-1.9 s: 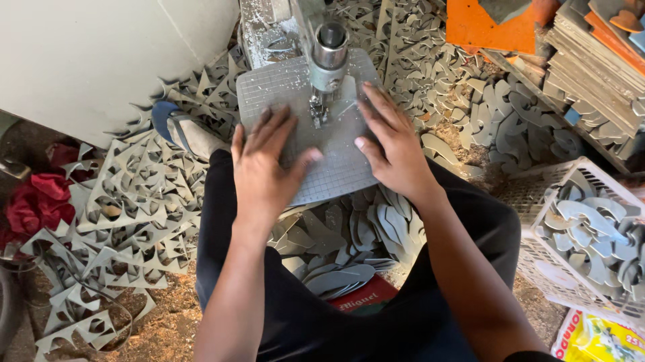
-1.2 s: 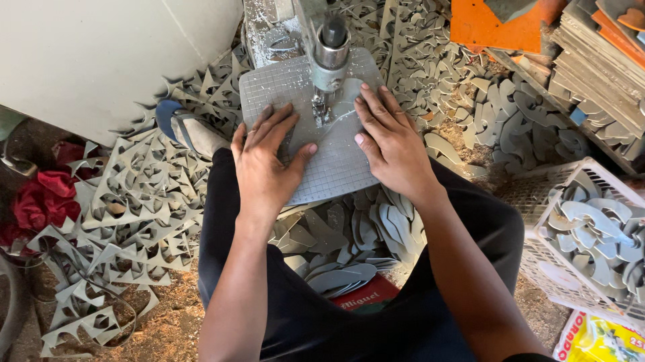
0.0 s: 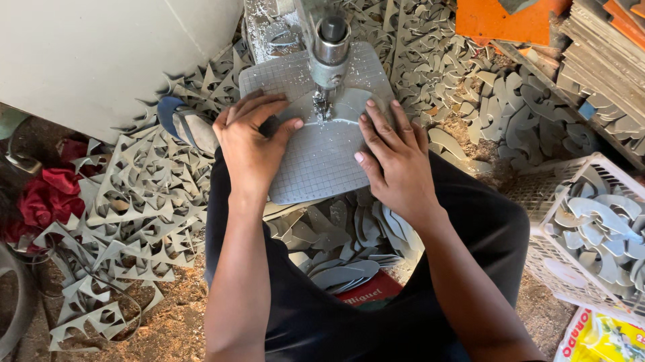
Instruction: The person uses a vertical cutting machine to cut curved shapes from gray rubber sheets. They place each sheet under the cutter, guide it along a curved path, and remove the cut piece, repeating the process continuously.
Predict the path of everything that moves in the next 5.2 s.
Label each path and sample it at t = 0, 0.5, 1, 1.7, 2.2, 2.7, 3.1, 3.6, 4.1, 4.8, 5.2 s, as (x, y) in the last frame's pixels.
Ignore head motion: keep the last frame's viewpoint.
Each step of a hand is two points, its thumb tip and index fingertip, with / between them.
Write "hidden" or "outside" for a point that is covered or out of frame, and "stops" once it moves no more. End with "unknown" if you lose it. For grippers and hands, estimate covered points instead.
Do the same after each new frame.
curved gray rubber piece: (324, 106) (323, 105) (305, 76) (273, 109) (367, 184) hidden hidden hidden hidden hidden hidden
curved gray rubber piece: hidden hidden hidden hidden hidden hidden (339, 213) (359, 237) (347, 159) (342, 147) (340, 144)
left hand: (300, 125)/(284, 105) (298, 120)/(283, 98) (296, 105)/(273, 90) (257, 142)/(248, 158) (311, 195)/(308, 205) (300, 130)/(295, 139) (298, 129)/(291, 140) (302, 130)/(296, 139) (323, 163)/(313, 147) (329, 167)/(313, 134) (328, 163)/(313, 130)
right hand: (360, 155)/(363, 120) (354, 161)/(361, 124) (359, 169)/(369, 134) (379, 189)/(374, 173) (405, 203)/(398, 184) (354, 234)/(354, 231) (321, 231)/(328, 214) (385, 220)/(380, 214) (379, 172)/(382, 142) (366, 170)/(365, 138) (364, 167)/(363, 135)

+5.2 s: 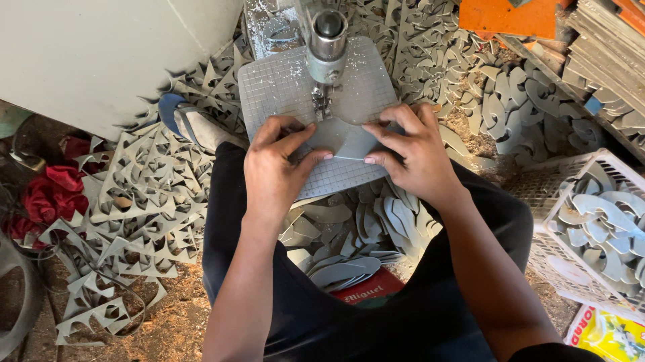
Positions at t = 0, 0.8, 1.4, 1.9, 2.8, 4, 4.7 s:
curved gray rubber piece: (341, 140) (341, 136) (338, 134) (336, 132) (332, 131) (329, 125) (327, 123)
left hand: (329, 159)/(313, 126) (326, 151)/(312, 119) (321, 145)/(309, 111) (312, 140)/(307, 103) (307, 131)/(304, 96) (320, 138)/(300, 93) (312, 130)/(305, 89)
right hand: (365, 163)/(364, 130) (361, 157)/(369, 123) (355, 155)/(368, 121) (347, 154)/(367, 122) (337, 151)/(360, 124) (325, 144)/(353, 122) (316, 138)/(347, 125)

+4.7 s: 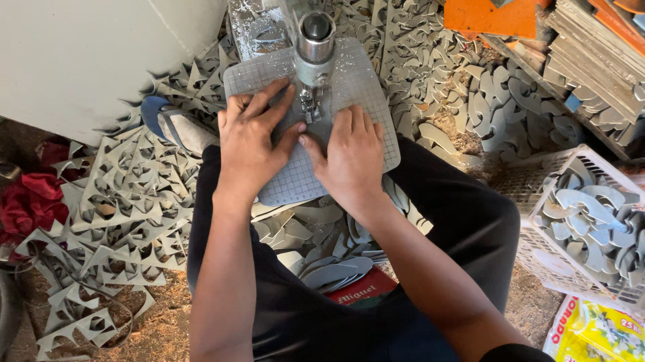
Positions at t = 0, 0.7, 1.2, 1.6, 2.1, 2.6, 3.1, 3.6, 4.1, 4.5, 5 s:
curved gray rubber piece: (315, 125) (323, 135) (322, 135) (317, 131) (311, 130) (307, 126) (304, 120) (302, 113) (301, 108) (302, 106) (303, 103)
left hand: (301, 132)/(292, 90) (349, 176)/(289, 115) (338, 168)/(293, 111) (330, 168)/(290, 107) (318, 170)/(289, 109) (304, 165)/(286, 110) (293, 161)/(279, 104) (285, 151)/(270, 104) (277, 136)/(252, 96) (276, 129)/(271, 119) (274, 119)/(271, 109)
right hand: (305, 140)/(336, 126) (349, 145)/(341, 99) (347, 123)/(330, 95) (347, 122)/(329, 95) (348, 123)/(332, 98) (347, 119)/(332, 99) (348, 118)/(334, 102) (349, 125)/(339, 109) (350, 137)/(341, 117) (349, 140)/(340, 119) (341, 149)/(339, 119)

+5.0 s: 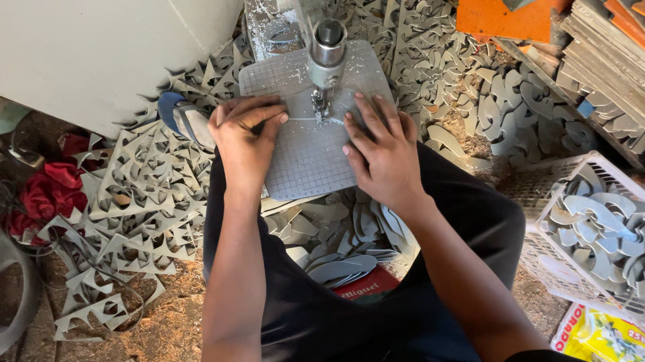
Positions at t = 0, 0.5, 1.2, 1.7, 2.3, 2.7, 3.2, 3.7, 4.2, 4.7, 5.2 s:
curved gray rubber piece: (313, 103) (314, 95) (275, 53) (291, 138) (503, 124) (494, 116) stops
curved gray rubber piece: hidden hidden hidden hidden hidden hidden (339, 205) (349, 162) (336, 150) (329, 137) (330, 132)
left hand: (285, 117)/(282, 108) (286, 99)/(281, 87) (291, 111)/(284, 95) (338, 203)/(330, 201) (305, 134)/(302, 132) (304, 132)/(302, 130) (301, 130)/(299, 128) (314, 160)/(309, 145) (308, 171)/(295, 140) (311, 159)/(294, 133) (309, 153)/(294, 129)
right hand: (349, 147)/(347, 119) (345, 145)/(347, 112) (373, 144)/(391, 107) (340, 209)/(337, 171) (509, 164)/(530, 138) (322, 225)/(319, 200) (333, 234)/(332, 213) (384, 188)/(367, 146) (370, 164)/(363, 136) (367, 141)/(351, 118) (365, 131)/(347, 112)

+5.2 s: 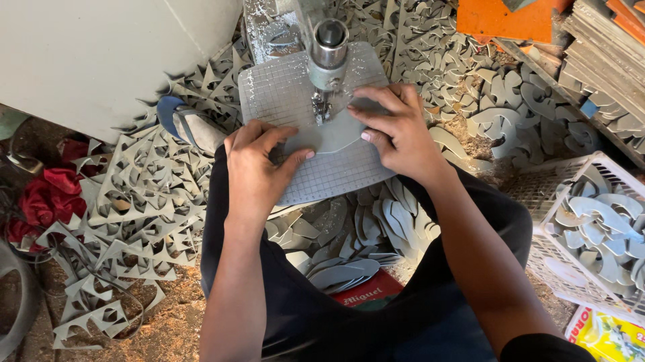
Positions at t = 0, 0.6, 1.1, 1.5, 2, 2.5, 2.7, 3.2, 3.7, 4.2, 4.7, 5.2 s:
left hand: (310, 156)/(294, 132) (310, 154)/(293, 130) (306, 148)/(290, 122) (300, 140)/(286, 111) (293, 145)/(283, 121) (300, 139)/(283, 112) (319, 141)/(283, 105) (325, 142)/(287, 91) (319, 138)/(296, 82) (330, 155)/(300, 108) (320, 150)/(302, 101) (312, 146)/(303, 97)
right hand: (366, 134)/(348, 114) (363, 133)/(347, 112) (360, 134)/(349, 111) (356, 138)/(354, 120) (351, 142)/(356, 122) (345, 146)/(356, 125) (338, 148)/(355, 127) (349, 160)/(353, 133) (343, 162)/(361, 129) (334, 162)/(361, 130) (324, 159)/(353, 129) (315, 158)/(350, 97)

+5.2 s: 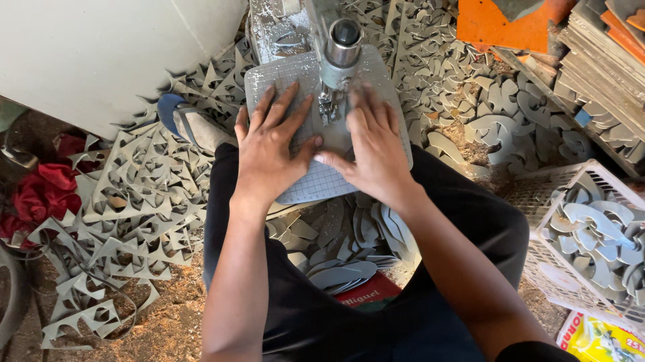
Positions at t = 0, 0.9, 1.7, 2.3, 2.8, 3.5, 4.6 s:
curved gray rubber piece: (331, 127) (330, 129) (327, 127) (325, 123) (323, 119) (321, 115) (320, 106)
left hand: (317, 146)/(309, 97) (332, 161)/(311, 112) (328, 155)/(308, 117) (323, 148)/(305, 114) (319, 142)/(303, 113) (315, 137)/(301, 110) (311, 125)/(308, 110)
right hand: (319, 158)/(355, 98) (337, 152)/(352, 96) (356, 126)/(352, 94) (355, 124)/(354, 93) (356, 125)/(354, 90) (356, 124)/(356, 88) (357, 121)/(359, 86)

